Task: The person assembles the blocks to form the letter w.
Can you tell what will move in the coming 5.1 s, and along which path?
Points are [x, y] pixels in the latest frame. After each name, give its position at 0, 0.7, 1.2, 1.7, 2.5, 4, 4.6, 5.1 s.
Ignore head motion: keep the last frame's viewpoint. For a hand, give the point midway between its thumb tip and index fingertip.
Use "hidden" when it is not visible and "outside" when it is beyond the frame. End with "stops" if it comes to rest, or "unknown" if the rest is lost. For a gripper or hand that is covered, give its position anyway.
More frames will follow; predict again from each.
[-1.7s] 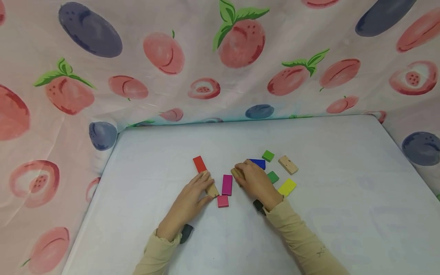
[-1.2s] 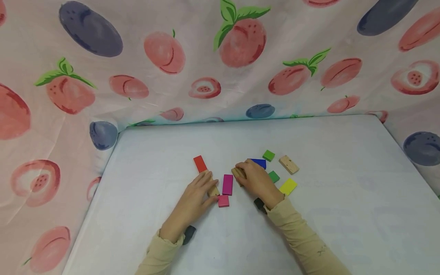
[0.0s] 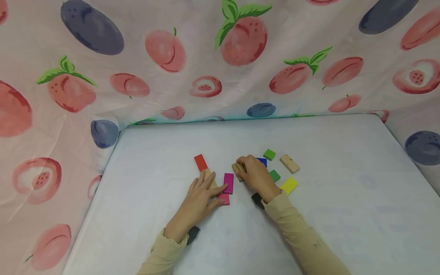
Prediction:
striped wooden block: [238, 171] [237, 169] [236, 166] [234, 165] [233, 163] [229, 165] stops
right hand: [238, 168] [237, 164] [235, 162] [234, 160] [233, 158] [230, 162] [230, 161] [233, 160]

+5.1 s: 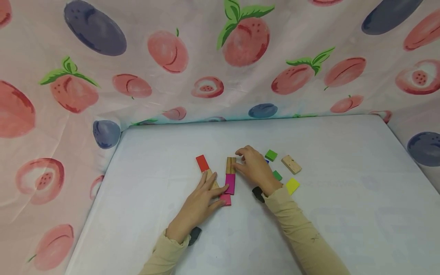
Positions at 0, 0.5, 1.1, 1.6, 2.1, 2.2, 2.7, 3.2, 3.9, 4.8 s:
light green square block: [271, 155] [271, 155] [271, 155] [271, 155] [271, 154] [271, 154] [271, 155] [271, 155] [269, 152] [255, 153]
right hand: [235, 160] [242, 159] [254, 156] [263, 155] [268, 155] [269, 154] [271, 154] [271, 154] [269, 152] [254, 152]

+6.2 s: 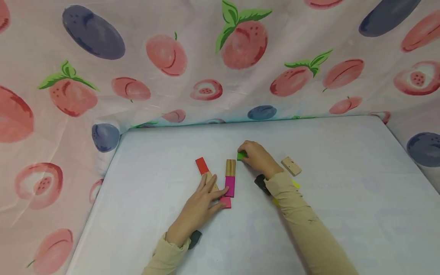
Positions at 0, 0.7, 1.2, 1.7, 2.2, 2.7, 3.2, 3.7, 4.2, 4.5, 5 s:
right hand: [241, 156] [237, 155] [236, 156] [239, 154] [243, 157] [251, 159] [256, 162] [255, 162] [253, 163] [251, 163] [248, 163]

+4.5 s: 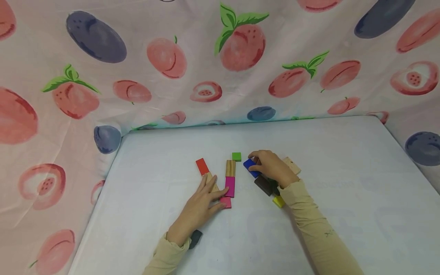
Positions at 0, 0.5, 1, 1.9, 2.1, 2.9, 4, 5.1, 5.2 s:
right hand: [250, 163] [248, 163] [246, 162] [245, 162] [247, 161] [254, 166] [261, 177] stops

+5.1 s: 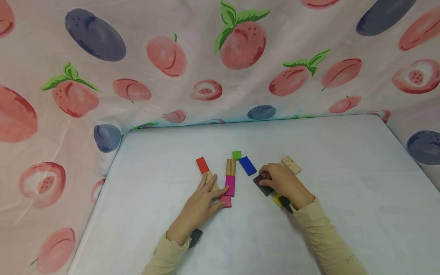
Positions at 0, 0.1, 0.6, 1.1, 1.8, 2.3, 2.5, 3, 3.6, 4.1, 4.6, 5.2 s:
right hand: [261, 179] [261, 179] [258, 178] [258, 178] [258, 177] [257, 176] [257, 176] [257, 176] [257, 174] [262, 172] [269, 173] [275, 175]

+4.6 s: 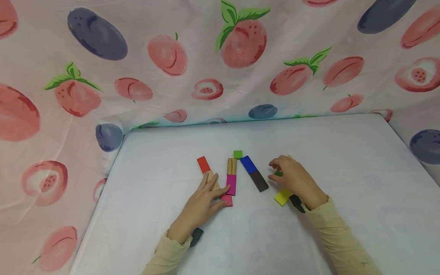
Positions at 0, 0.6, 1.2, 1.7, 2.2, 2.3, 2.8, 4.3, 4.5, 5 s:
dark green square block: [278, 174] [278, 176] [278, 176] [277, 178] [276, 182] [276, 183] [275, 187] [272, 194] stops
right hand: [270, 172] [277, 175] [277, 176] [275, 178] [274, 183] [274, 183] [274, 187] [272, 195] stops

